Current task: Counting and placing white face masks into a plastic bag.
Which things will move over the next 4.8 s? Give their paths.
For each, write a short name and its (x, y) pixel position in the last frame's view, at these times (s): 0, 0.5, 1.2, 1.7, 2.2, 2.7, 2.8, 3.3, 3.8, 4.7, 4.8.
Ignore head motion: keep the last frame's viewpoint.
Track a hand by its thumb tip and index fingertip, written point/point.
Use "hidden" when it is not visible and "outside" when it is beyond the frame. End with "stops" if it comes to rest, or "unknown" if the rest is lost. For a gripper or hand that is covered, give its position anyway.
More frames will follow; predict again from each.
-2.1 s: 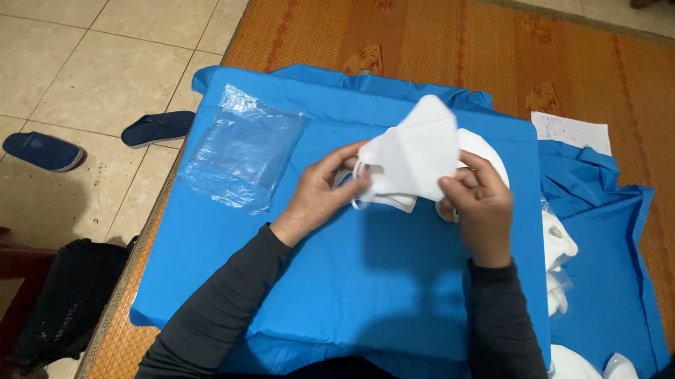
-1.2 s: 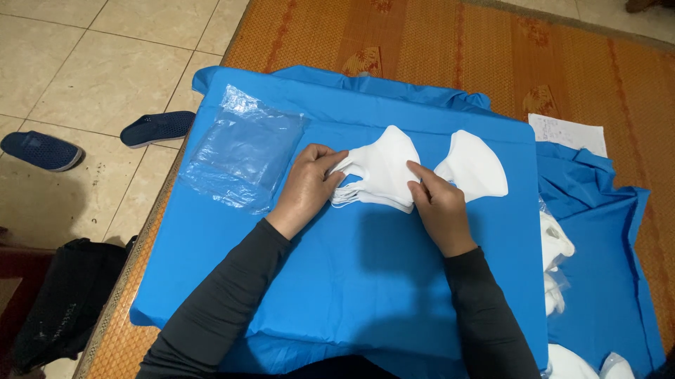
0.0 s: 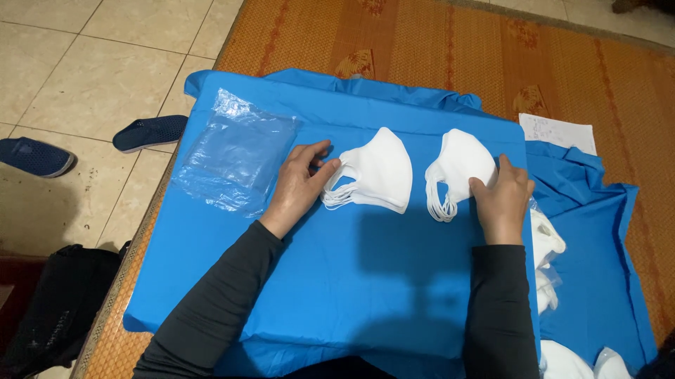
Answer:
white face mask: (462, 164) (463, 162) (457, 150) (396, 154) (381, 163) stops
left hand: (339, 164)/(330, 143) (338, 164)/(331, 144) (349, 171)/(343, 140) (335, 161)/(334, 133) (339, 179)/(341, 153) (332, 176)/(342, 155) (338, 175)/(340, 153) (339, 164)/(332, 144) (339, 164)/(334, 144) (341, 164)/(337, 139) (340, 165)/(337, 140)
right hand: (473, 183)/(505, 157) (473, 184)/(498, 157) (491, 167)/(495, 162) (427, 176)/(437, 146) (407, 179)/(403, 161) (409, 181)/(400, 167) (409, 181)/(403, 167) (468, 184)/(504, 153) (469, 185)/(502, 153) (493, 174)/(500, 158) (494, 172)/(503, 165)

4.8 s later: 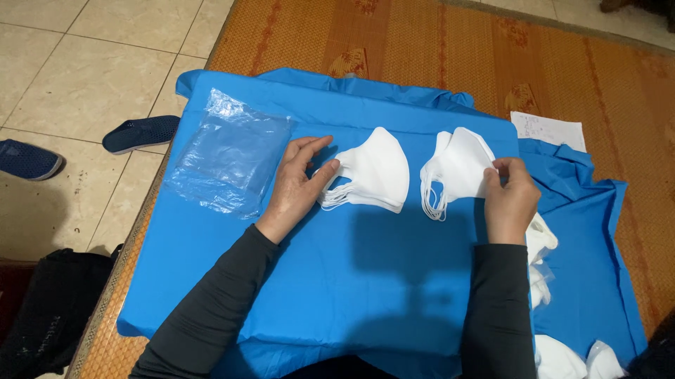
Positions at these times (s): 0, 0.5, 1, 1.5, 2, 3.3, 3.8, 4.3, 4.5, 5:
white face mask: (463, 163) (462, 162) (385, 155) (377, 164) (375, 165) (377, 168) hidden hidden hidden hidden
white face mask: hidden hidden (462, 164) (462, 164) (462, 164) (462, 150) (403, 159) (381, 163) (379, 166) (376, 167)
left hand: (336, 165)/(332, 140) (349, 175)/(345, 141) (334, 162)/(337, 142) (334, 177)/(338, 154) (330, 175)/(334, 157) (338, 163)/(332, 147) (353, 179)/(352, 140) (335, 165)/(337, 149) (338, 170)/(337, 150) (332, 174)/(335, 159)
right hand: (489, 171)/(497, 163) (497, 169)/(506, 167) (419, 170)/(425, 148) (402, 175)/(394, 160) (403, 180)/(393, 164) (489, 162)/(496, 158) (430, 176)/(437, 151) (403, 176)/(407, 156) (401, 176)/(397, 163) (401, 178)/(395, 165)

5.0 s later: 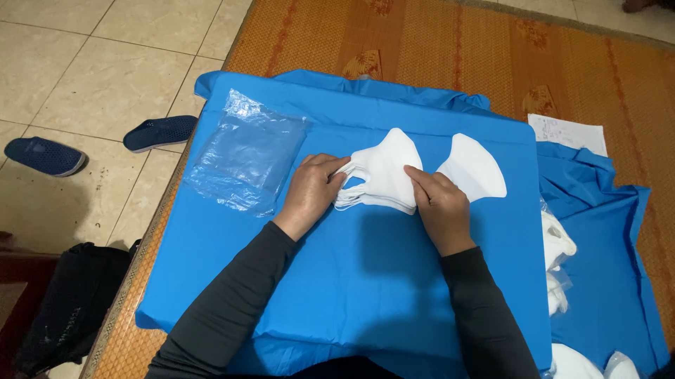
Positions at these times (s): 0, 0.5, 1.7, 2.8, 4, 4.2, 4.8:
white face mask: (471, 167) (471, 167) (470, 167) (395, 161) (392, 167) stops
white face mask: hidden hidden hidden (471, 167) (471, 167) (468, 168) (450, 194)
left hand: (345, 175)/(348, 160) (353, 168)/(343, 151) (352, 167)/(343, 143) (349, 170)/(352, 150) (355, 166)/(341, 144) (353, 164)/(342, 142) (377, 198)/(371, 149)
right hand: (414, 180)/(408, 167) (483, 178)/(504, 152) (498, 173)/(504, 170) (420, 177)/(424, 155) (485, 171)/(501, 150) (479, 183)/(512, 151) (476, 191)/(471, 182)

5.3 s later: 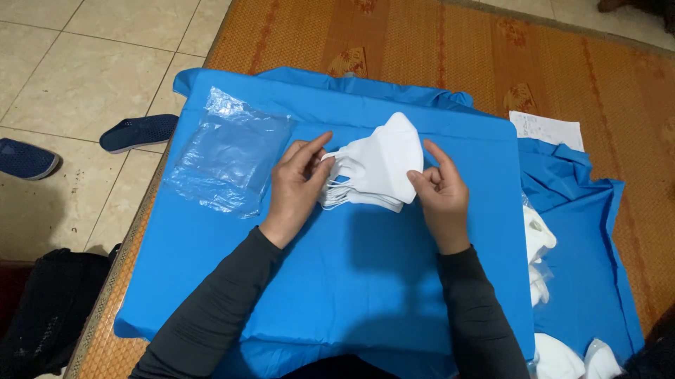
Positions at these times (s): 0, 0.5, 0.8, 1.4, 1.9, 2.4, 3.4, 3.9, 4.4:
left hand: (333, 162)/(331, 132) (342, 165)/(332, 138) (368, 146)/(345, 149) (381, 177)/(362, 149) (379, 201)/(369, 135) (374, 201)/(371, 165) (377, 194)/(376, 169) (377, 194)/(373, 161) (373, 196)/(368, 163)
right hand: (411, 176)/(424, 145) (404, 176)/(421, 149) (400, 180)/(428, 146) (398, 188)/(429, 147) (390, 202)/(400, 165) (379, 199)/(392, 156) (389, 195)/(403, 157) (418, 189)/(424, 149) (399, 194)/(407, 147)

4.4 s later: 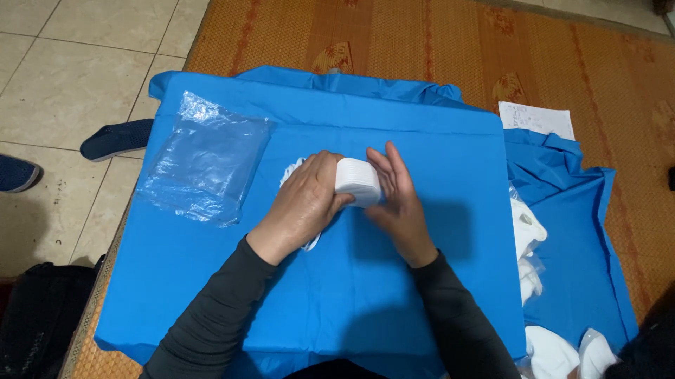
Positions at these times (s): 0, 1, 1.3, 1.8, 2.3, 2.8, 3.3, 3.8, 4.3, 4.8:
stack of white face masks: (355, 182) (350, 212) (350, 214) (335, 223) (333, 213) (334, 209) (333, 202) (327, 202) (326, 190) (326, 163)
clear plastic bag: (206, 158) (206, 158) (207, 159) (312, 149) (321, 148) (326, 149) (327, 150) (325, 157) (324, 152) (318, 149)
left hand: (353, 198)/(346, 165) (272, 247)/(273, 212) (182, 186)/(190, 148) (302, 188)/(311, 175) (313, 168)/(312, 164) (317, 190)/(316, 178) (307, 188)/(282, 157) (309, 188)/(307, 175) (297, 178)/(288, 161) (297, 182)/(300, 146)
right hand: (378, 196)/(387, 146) (365, 206)/(357, 197) (364, 207)/(357, 198) (353, 218)/(345, 202) (342, 212)/(346, 184) (347, 204)/(358, 182) (354, 203)/(347, 182) (337, 246)/(332, 183) (356, 200)/(339, 171) (343, 172)/(311, 151)

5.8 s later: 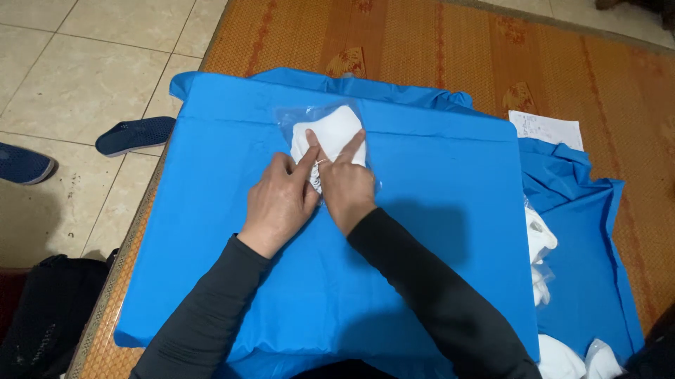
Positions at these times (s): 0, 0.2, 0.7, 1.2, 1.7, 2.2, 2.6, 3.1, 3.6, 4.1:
stack of white face masks: (330, 144) (328, 142) (320, 134) (321, 135) (328, 140) (329, 141) (336, 147) (344, 154) (346, 153) (348, 148)
clear plastic bag: (326, 149) (324, 150) (319, 147) (321, 148) (324, 152) (326, 152) (333, 158) (340, 165) (343, 161) (345, 153)
left hand: (310, 186)/(317, 146) (313, 183)/(319, 155) (312, 176)/(310, 170) (298, 178)/(296, 146) (316, 184)/(318, 153) (308, 177)/(296, 133) (310, 172)/(302, 157) (317, 200)/(316, 174) (315, 190)/(312, 182) (325, 196)/(313, 182)
right hand: (333, 167)/(311, 128) (334, 170)/(308, 131) (329, 164)/(303, 123) (343, 175)/(339, 140) (342, 182)/(335, 155) (338, 213)/(326, 187) (345, 222)/(331, 198) (366, 233)/(353, 210) (377, 214)/(372, 205) (384, 177)/(383, 179)

